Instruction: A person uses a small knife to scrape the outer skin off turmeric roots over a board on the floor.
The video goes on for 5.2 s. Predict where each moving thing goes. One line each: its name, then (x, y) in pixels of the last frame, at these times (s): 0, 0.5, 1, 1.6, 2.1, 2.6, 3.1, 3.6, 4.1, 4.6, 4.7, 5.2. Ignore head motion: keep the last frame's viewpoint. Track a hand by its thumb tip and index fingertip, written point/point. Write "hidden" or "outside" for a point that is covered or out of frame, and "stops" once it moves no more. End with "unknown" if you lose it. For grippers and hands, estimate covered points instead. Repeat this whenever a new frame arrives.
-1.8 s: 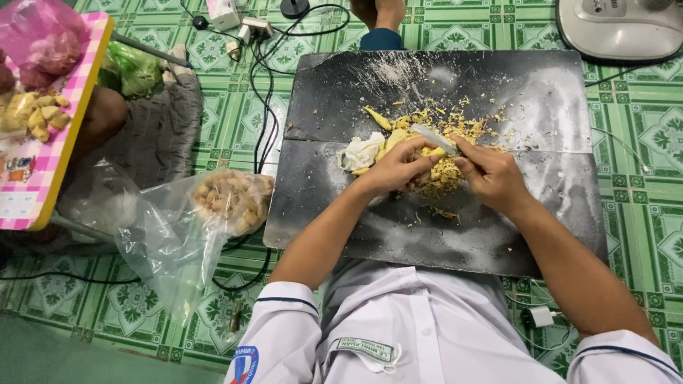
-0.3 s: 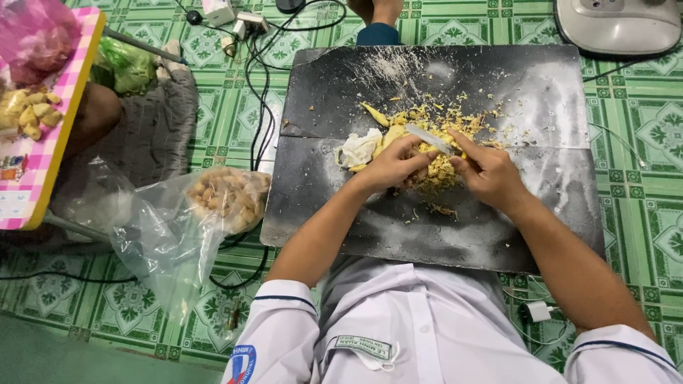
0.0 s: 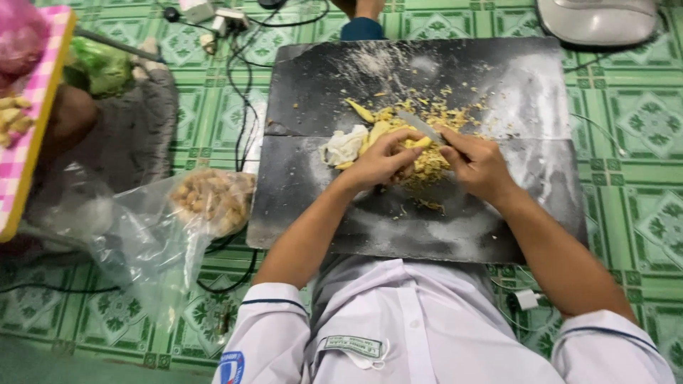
small knife with yellow handle: (430, 133) (430, 135) (426, 140) (429, 144) (422, 145) (428, 142) stops

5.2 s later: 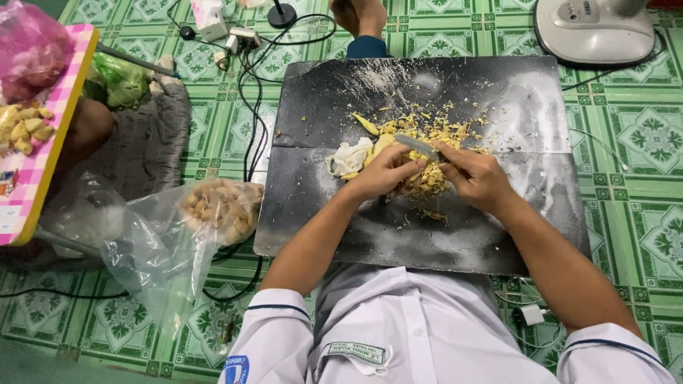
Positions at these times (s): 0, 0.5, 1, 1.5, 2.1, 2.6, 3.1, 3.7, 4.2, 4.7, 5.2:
left hand: (424, 161)/(428, 162) (423, 160)/(423, 162) (416, 161)/(422, 152) (416, 160)/(424, 142) (415, 158)/(420, 146) (414, 158)/(421, 150) (413, 155)/(424, 146) (412, 156)/(419, 164) (411, 155)/(414, 176) (409, 154)/(413, 181) (410, 157)/(420, 173)
right hand: (441, 165)/(434, 141) (444, 159)/(436, 133) (443, 161)/(433, 137) (441, 164)/(435, 132) (438, 165)/(436, 129) (436, 167)/(437, 130) (438, 164)/(440, 127) (436, 168)/(435, 133) (435, 169)/(433, 134) (434, 170)/(431, 137) (435, 169)/(431, 143)

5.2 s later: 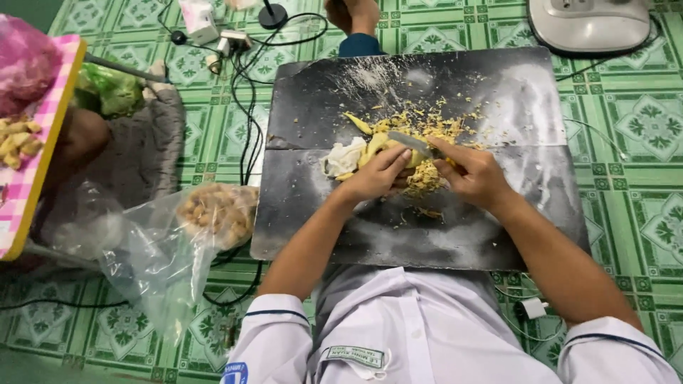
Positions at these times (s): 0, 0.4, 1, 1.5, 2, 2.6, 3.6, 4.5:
small knife with yellow handle: (424, 149) (421, 146) (419, 157) (424, 151) (421, 167) (421, 162) (419, 159) (421, 156)
left hand: (410, 152)/(420, 168) (405, 150)/(408, 160) (408, 158)/(410, 163) (405, 156)/(407, 163) (413, 157)/(417, 175) (408, 148)/(410, 165) (409, 147)/(415, 166) (412, 156)/(417, 166)

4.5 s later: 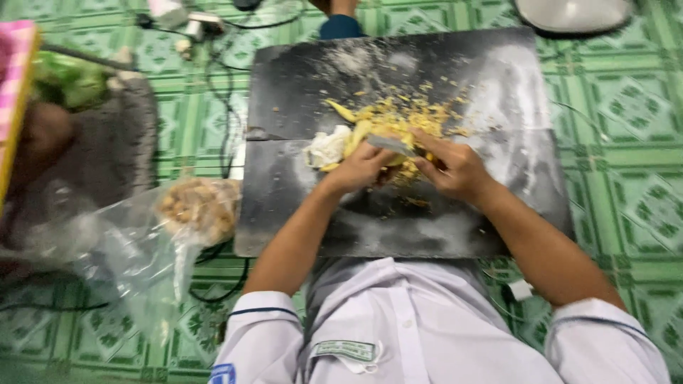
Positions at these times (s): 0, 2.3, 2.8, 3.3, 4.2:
small knife with yellow handle: (403, 149) hidden hidden (639, 72) (395, 126)
yellow turmeric root: (396, 153) hidden hidden (388, 136) (378, 132)
right hand: (416, 161)/(411, 129) (413, 140)/(414, 139) (432, 142)/(432, 140) (639, 84)/(628, 68) (407, 138)/(408, 92)

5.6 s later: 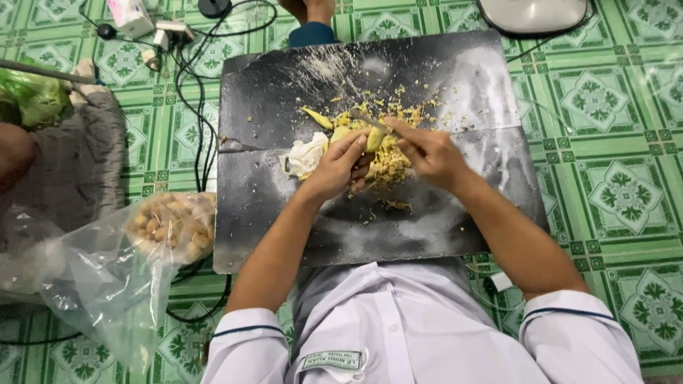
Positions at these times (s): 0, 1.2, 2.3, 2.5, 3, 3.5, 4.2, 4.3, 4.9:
small knife with yellow handle: (382, 128) (377, 133) (384, 136) (384, 143) (383, 141) stops
left hand: (361, 136)/(376, 142) (360, 133)/(365, 148) (368, 146)/(375, 145) (370, 146)/(380, 145) (369, 146)/(378, 143) (367, 146)/(379, 140) (367, 144)/(383, 140) (366, 145)/(383, 147) (365, 141)/(377, 161)

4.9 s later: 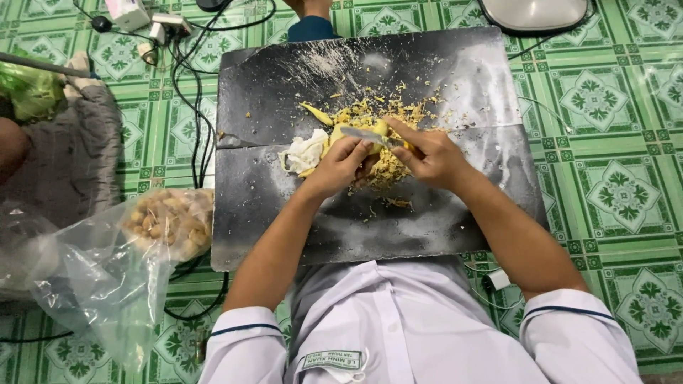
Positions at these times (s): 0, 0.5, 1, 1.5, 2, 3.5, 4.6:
yellow turmeric root: (377, 134) (376, 136) (375, 131) (376, 131) (371, 126) (362, 123) (374, 129)
left hand: (365, 140)/(376, 160) (361, 135)/(378, 136) (360, 133)/(373, 129) (363, 134)/(375, 125) (372, 138)/(367, 118) (368, 137)/(359, 113) (366, 137)/(377, 130)

